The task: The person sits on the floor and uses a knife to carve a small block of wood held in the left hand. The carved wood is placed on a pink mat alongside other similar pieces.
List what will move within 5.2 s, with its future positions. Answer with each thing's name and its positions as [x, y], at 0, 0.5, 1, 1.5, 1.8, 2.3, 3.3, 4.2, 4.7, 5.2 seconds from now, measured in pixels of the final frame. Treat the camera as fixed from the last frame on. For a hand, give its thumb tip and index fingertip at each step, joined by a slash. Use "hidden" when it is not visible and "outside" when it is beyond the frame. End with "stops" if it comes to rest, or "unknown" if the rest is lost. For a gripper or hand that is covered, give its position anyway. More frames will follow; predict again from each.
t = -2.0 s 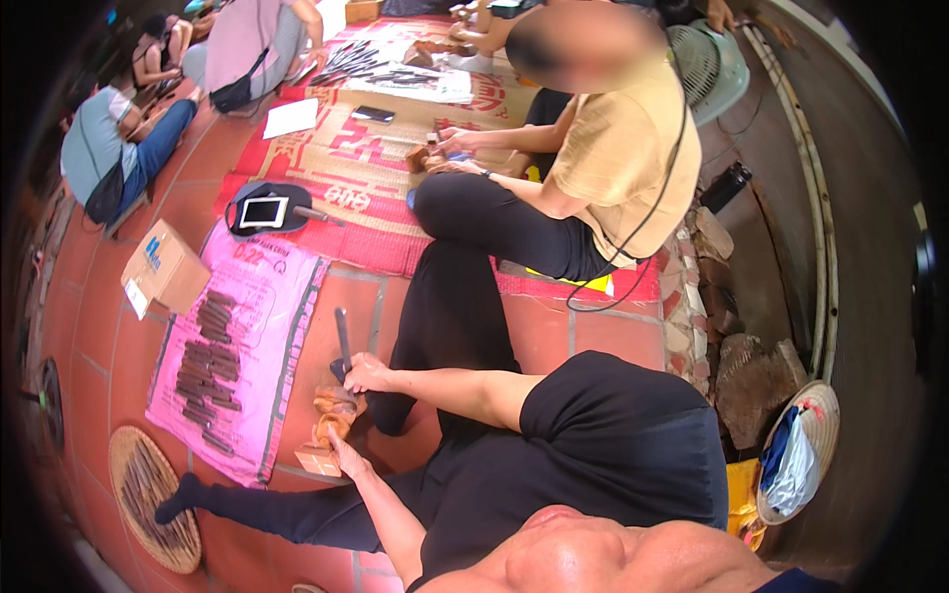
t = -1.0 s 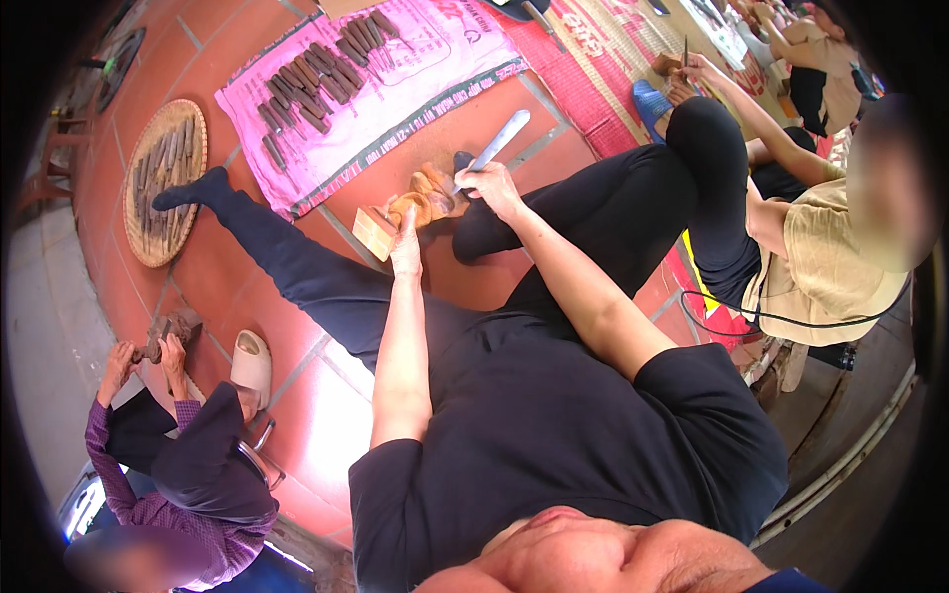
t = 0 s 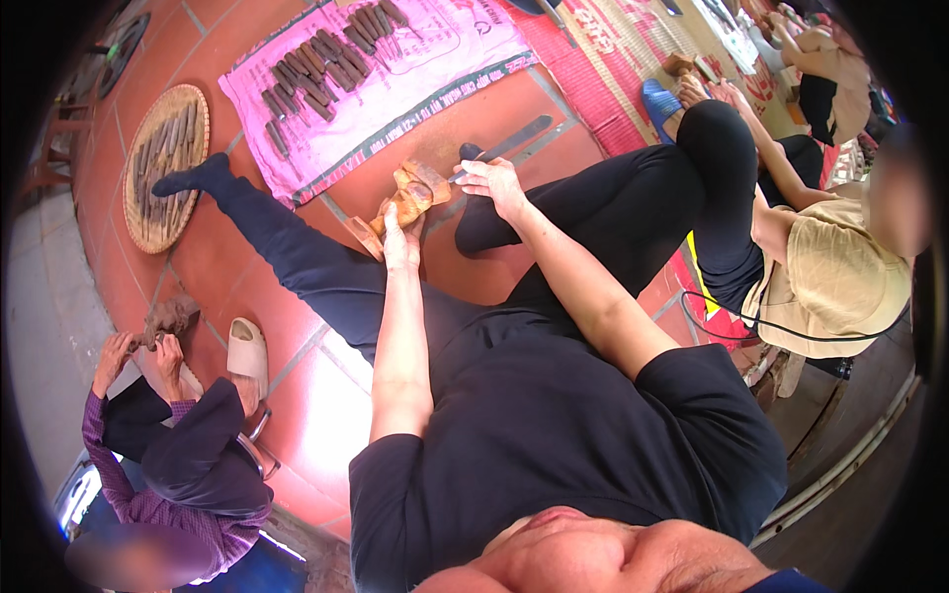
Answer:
long flat steel carving knife: [501, 147] [508, 140] [496, 145] [507, 143] [507, 140] [495, 142] [499, 133] [488, 132] [501, 127] [498, 130]
left hand: [391, 204]/[392, 198] [398, 204]/[390, 195] [399, 204]/[390, 194] [404, 203]/[391, 193] [405, 204]/[391, 194] [407, 202]/[392, 192] [415, 199]/[397, 189] stops
right hand: [467, 164]/[467, 168] [475, 159]/[477, 160] [469, 161]/[471, 163] [474, 156]/[475, 158] [474, 155]/[474, 155] [467, 159]/[467, 158] [470, 156]/[467, 155] [460, 156]/[459, 155] [467, 151]/[467, 148] [466, 152]/[466, 152]

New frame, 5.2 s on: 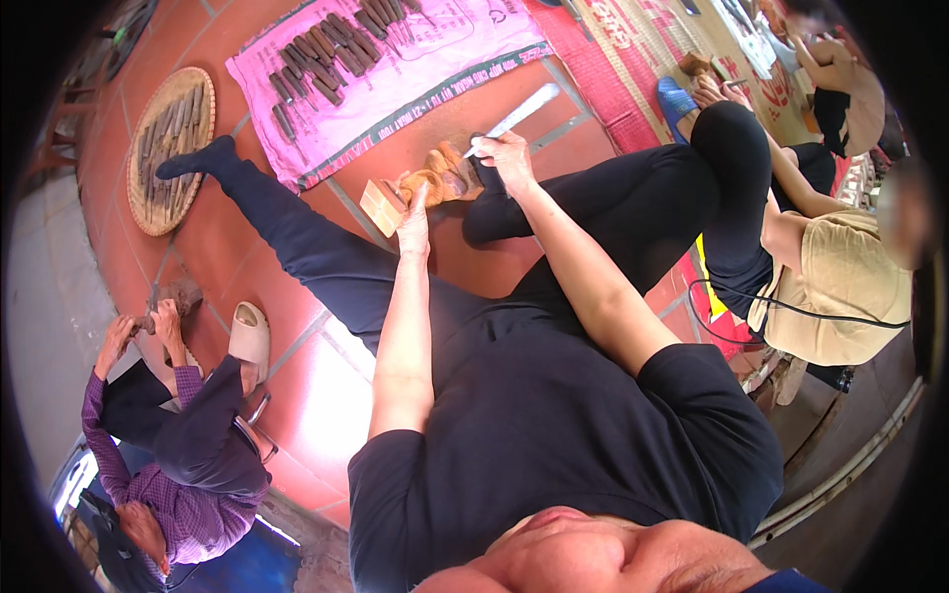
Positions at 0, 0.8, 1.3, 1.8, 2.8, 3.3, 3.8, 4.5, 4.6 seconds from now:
long flat steel carving knife: [512, 120] [505, 122] [495, 126] [512, 120] [482, 130] [504, 116] stops

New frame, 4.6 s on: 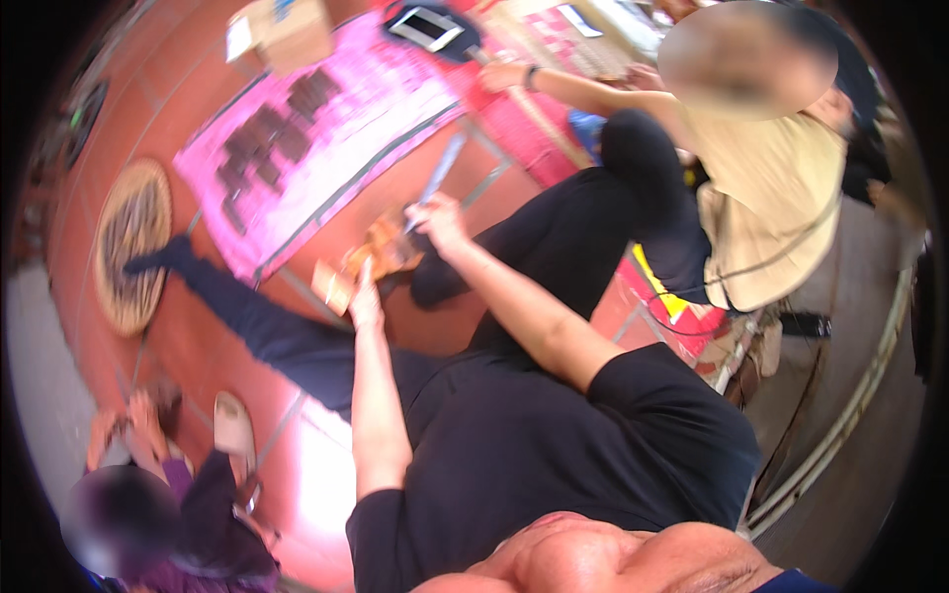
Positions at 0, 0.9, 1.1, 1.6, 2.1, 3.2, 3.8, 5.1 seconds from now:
long flat steel carving knife: [436, 181] [423, 203] [436, 199] [434, 198] [413, 202] [417, 198] [444, 189] [433, 185]
right hand: [411, 212]/[414, 211] [406, 236]/[409, 235] [408, 232]/[410, 231] [408, 235]/[409, 233] [396, 241]/[400, 238] [396, 236]/[403, 234] [409, 207]/[410, 207] [407, 215]/[410, 211]

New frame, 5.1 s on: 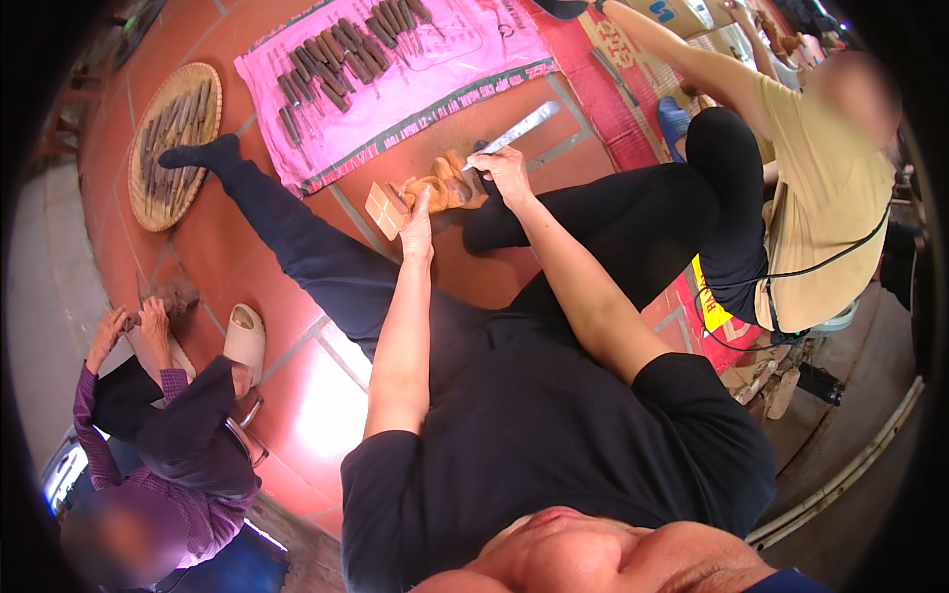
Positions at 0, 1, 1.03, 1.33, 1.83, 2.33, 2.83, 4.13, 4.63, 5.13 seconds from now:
carved wooden figurine with square base: [424, 193] [424, 190] [425, 190] [399, 184] [383, 183] [382, 179] [390, 189] [417, 193] [423, 199] [423, 200]
long flat steel carving knife: [510, 135] [515, 127] [517, 125] [528, 126] [523, 132] [522, 133] [519, 133] [539, 130] [514, 142] [493, 136]
left hand: [426, 189]/[414, 181] [429, 188]/[412, 177] [428, 188]/[410, 176] [402, 189]/[377, 170] [395, 199]/[353, 166] [386, 197]/[345, 165] [408, 203]/[362, 177] [424, 192]/[404, 178] stops
right hand: [477, 158]/[480, 155] [482, 144]/[487, 144] [483, 145]/[487, 144] [490, 142]/[496, 144] [485, 152]/[495, 153] [485, 152]/[494, 155] [486, 154]/[489, 152] [492, 140]/[495, 142] [474, 164]/[480, 164] [463, 170]/[466, 169]

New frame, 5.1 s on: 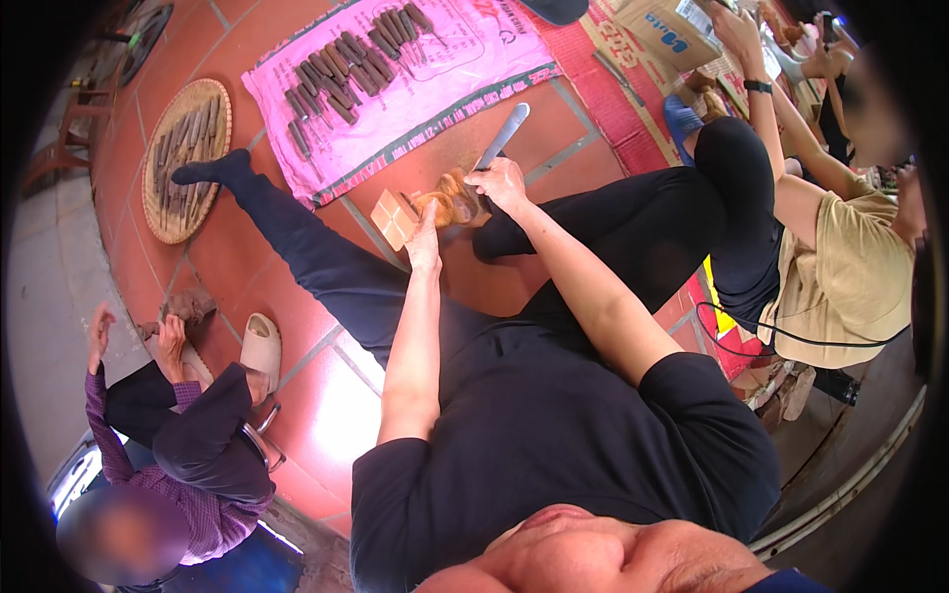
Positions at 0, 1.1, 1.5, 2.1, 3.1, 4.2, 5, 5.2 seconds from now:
long flat steel carving knife: [498, 144] [497, 144] [500, 142] [514, 129] [498, 139] [504, 135] [509, 131] [498, 140]
right hand: [470, 179]/[473, 177] [467, 176]/[472, 177] [467, 174]/[471, 175] [483, 160]/[484, 162] [475, 170]/[477, 173] [478, 168]/[479, 171] [478, 163]/[479, 167] [473, 172]/[475, 172]

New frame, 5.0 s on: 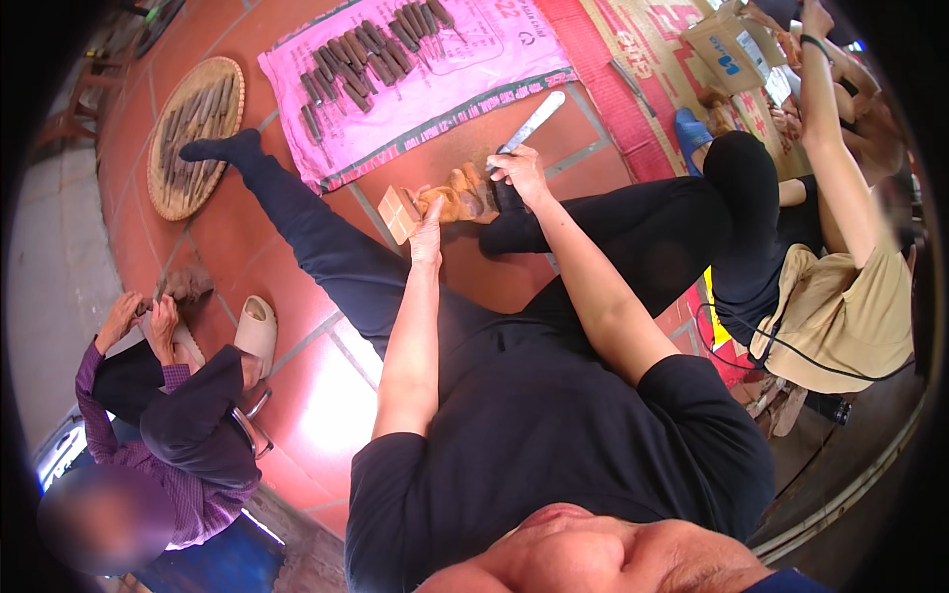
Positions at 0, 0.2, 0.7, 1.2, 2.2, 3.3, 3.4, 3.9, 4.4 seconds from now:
long flat steel carving knife: [525, 130] [513, 139] [522, 133] [516, 137] [516, 135] [502, 136] [503, 135] [517, 131] [515, 134]
right hand: [491, 160]/[492, 164] [485, 168]/[487, 168] [488, 162]/[490, 164] [486, 164]/[487, 165] [486, 162]/[488, 162] [473, 168]/[480, 165] [477, 166]/[483, 162] [482, 156]/[486, 152] [484, 157]/[485, 157]

